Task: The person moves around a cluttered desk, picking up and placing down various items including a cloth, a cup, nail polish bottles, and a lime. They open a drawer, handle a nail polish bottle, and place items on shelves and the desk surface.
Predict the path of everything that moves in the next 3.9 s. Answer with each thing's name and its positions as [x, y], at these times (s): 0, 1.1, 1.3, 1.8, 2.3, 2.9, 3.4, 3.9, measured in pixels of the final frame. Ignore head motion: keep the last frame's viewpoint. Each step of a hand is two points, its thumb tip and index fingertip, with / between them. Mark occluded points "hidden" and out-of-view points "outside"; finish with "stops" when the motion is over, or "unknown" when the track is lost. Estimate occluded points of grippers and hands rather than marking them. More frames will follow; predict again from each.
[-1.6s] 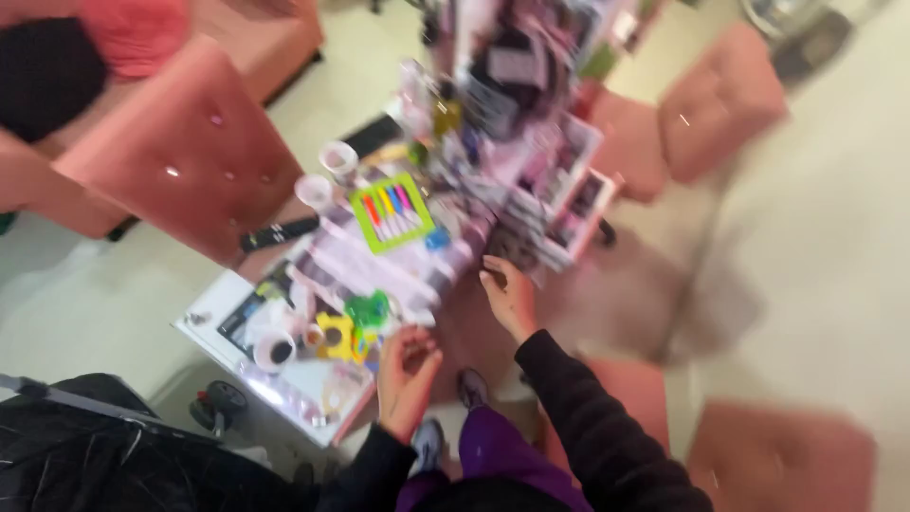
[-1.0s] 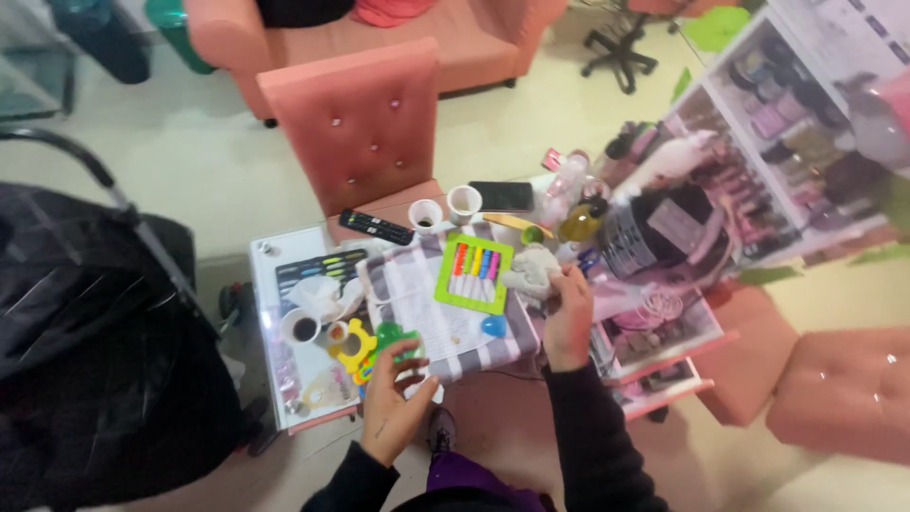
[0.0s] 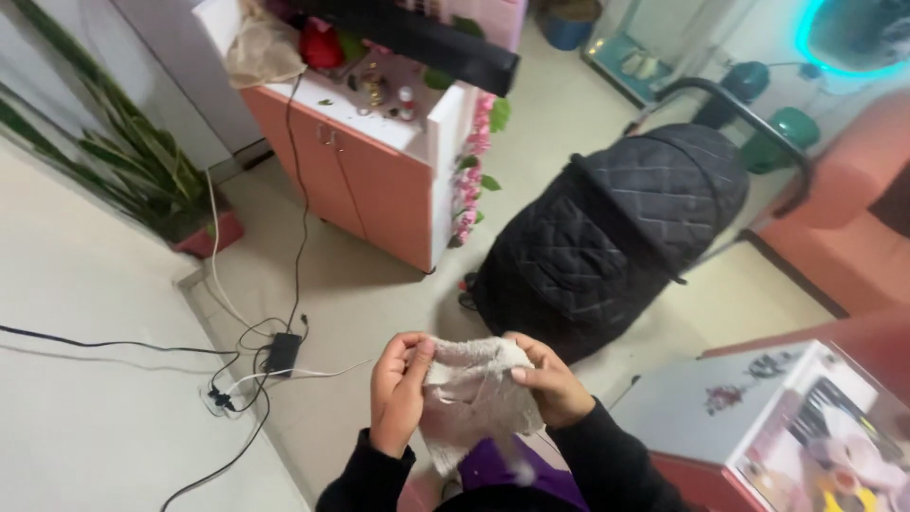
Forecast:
off-white cloth: [473, 391] [410, 132] [418, 139] [378, 154] [354, 160] [350, 179] [352, 155] [354, 131]
small round metal ornament: [373, 91] [367, 36] [366, 26] [282, 7] [255, 20] [259, 23] [267, 32] [310, 48]
left hand: [428, 342]/[434, 344] [386, 97]/[368, 82] [389, 88]/[383, 65] [308, 81]/[301, 62] [281, 84]/[271, 69] [281, 75]/[272, 61] [284, 71]/[280, 56] [323, 76]/[320, 62]
right hand: [512, 373]/[499, 350] [396, 134]/[412, 115] [401, 141]/[416, 127] [381, 149]/[374, 139] [361, 149]/[352, 146] [353, 155]/[346, 160] [372, 90]/[381, 91] [364, 117]/[356, 106]

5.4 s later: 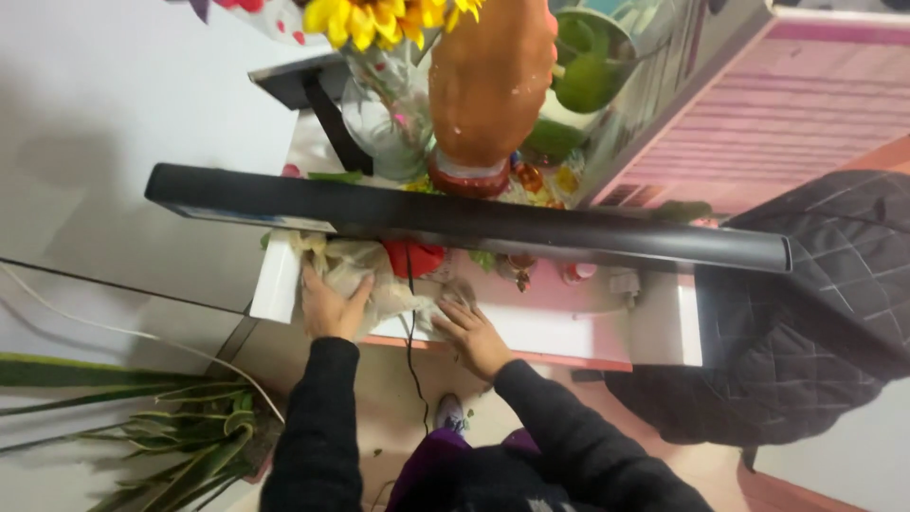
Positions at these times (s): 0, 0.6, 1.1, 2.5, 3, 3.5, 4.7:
off-white cloth: [452, 300] [403, 285] [396, 304] outside outside outside outside
translucent plastic bag: [358, 284] [290, 389] [332, 316] hidden hidden hidden hidden
left hand: [370, 282]/[310, 261] [295, 408]/[245, 391] [341, 338]/[298, 317] outside outside outside outside
right hand: [454, 339]/[436, 315] [397, 310]/[394, 290] [414, 318]/[400, 327] outside outside outside outside

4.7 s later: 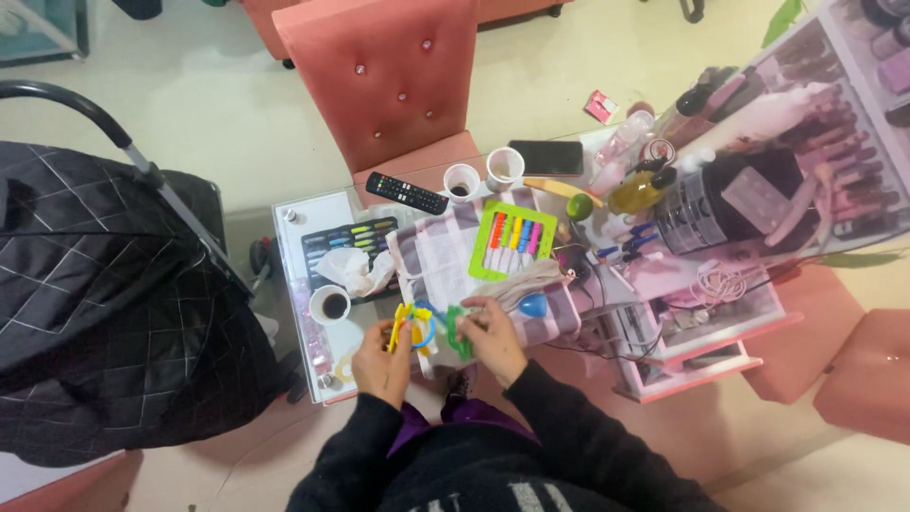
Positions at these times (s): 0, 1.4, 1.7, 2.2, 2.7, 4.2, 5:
yellow and green plastic baby toy: [427, 330] [462, 305] stops
white cup with dark drink: [331, 304] [354, 298] [458, 299] [672, 417] [745, 462] [606, 366] [606, 366]
white cup with dark drink: [461, 182] [456, 196] [531, 293] [694, 447] hidden hidden hidden
small white waste bin: hidden hidden hidden hidden hidden [603, 369] [651, 429]
left hand: [408, 326]/[397, 324] [368, 315]/[348, 271] [460, 323]/[473, 274] [685, 444]/[721, 406] [763, 487]/[788, 458] [575, 358]/[576, 344] [599, 421]/[609, 411]
right hand: [458, 319]/[462, 300] [456, 219]/[463, 173] [513, 310]/[542, 263] [653, 436]/[716, 416] [752, 469]/[800, 464] [603, 395]/[607, 398] [633, 444]/[633, 441]

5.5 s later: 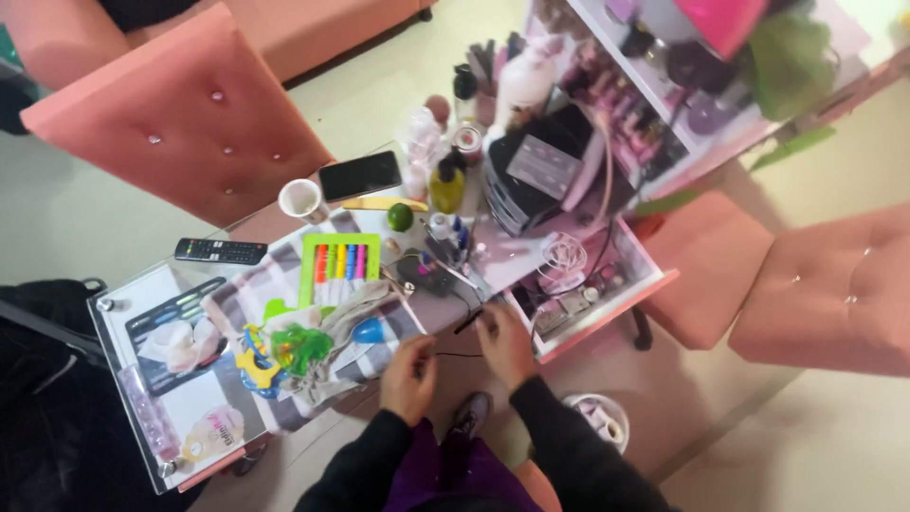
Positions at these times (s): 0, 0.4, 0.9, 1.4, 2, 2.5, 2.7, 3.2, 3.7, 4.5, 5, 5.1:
clear nail polish bottle with white cap: hidden [492, 244] [479, 282] [572, 219] hidden hidden hidden [866, 287] outside outside hidden hidden
clear nail polish bottle with black cap: hidden hidden hidden hidden hidden hidden [589, 140] [787, 283] outside outside hidden hidden
left hand: [431, 360]/[435, 341] [404, 318]/[407, 312] [472, 270]/[467, 305] [553, 250]/[556, 222] [653, 98]/[640, 74] [633, 116]/[613, 93] [614, 152]/[598, 129] [800, 314]/[830, 280] outside outside outside [817, 334]/[830, 283]
right hand: [481, 319]/[485, 304] [478, 249]/[481, 246] [472, 267]/[479, 299] [555, 210]/[569, 231] [619, 196]/[633, 191] [601, 189]/[611, 179] [604, 180]/[625, 162] [822, 282]/[849, 291] outside outside outside [822, 337]/[870, 312]

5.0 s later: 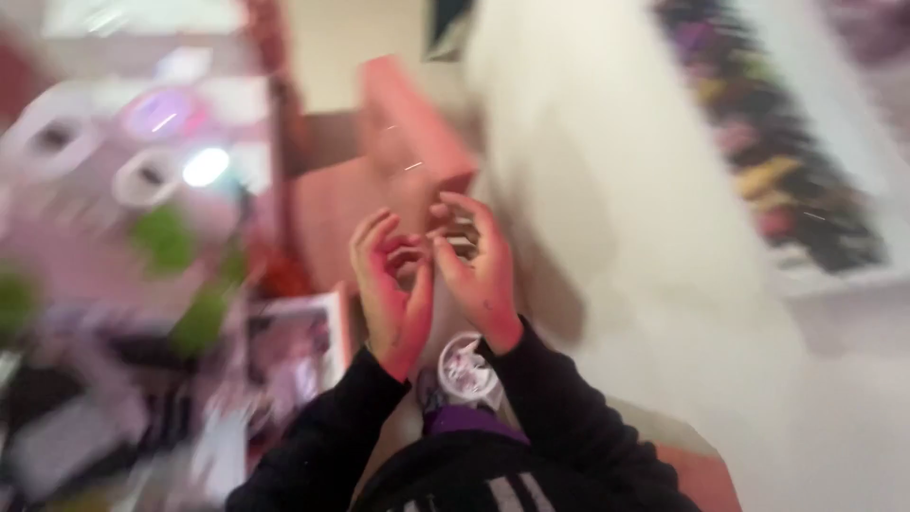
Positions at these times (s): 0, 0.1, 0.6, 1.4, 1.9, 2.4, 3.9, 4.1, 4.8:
thin pink nail tool: hidden hidden outside outside outside [148, 498] hidden hidden hidden
small clear organizer drawer of brushes: hidden hidden hidden [76, 500] [124, 462] [136, 461] outside stops
left hand: [430, 256]/[396, 222] [352, 342]/[306, 319] outside outside outside outside [229, 502]/[202, 481] [225, 455]/[207, 460] [232, 481]/[217, 476]
right hand: [441, 245]/[447, 200] [366, 326]/[359, 286] outside/[211, 501] outside/[162, 500] [184, 441]/[185, 431] [222, 432]/[214, 424] outside [187, 462]/[212, 445] [197, 479]/[171, 435]

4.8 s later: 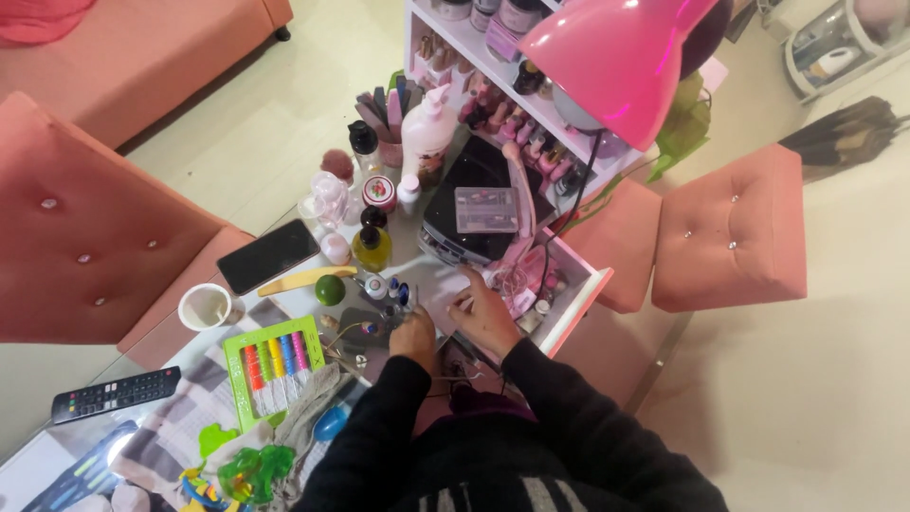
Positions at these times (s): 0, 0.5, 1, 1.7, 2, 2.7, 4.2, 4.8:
nail polish bottle with blue cap: [401, 293] [401, 293] [401, 293] [401, 293] [401, 293] [401, 293] [393, 366] [384, 383]
left hand: [421, 326]/[415, 314] [421, 343]/[414, 340] [399, 367]/[401, 350] [429, 369]/[427, 368] [388, 362]/[390, 352] [407, 356]/[405, 344] [414, 375]/[407, 366] [396, 388]/[377, 379]
right hand: [453, 310]/[461, 267] [457, 251]/[453, 245] [454, 249]/[453, 249] [447, 258]/[451, 264] [435, 307]/[440, 313] [458, 288]/[465, 274] [403, 315]/[404, 304] [399, 338]/[403, 343]

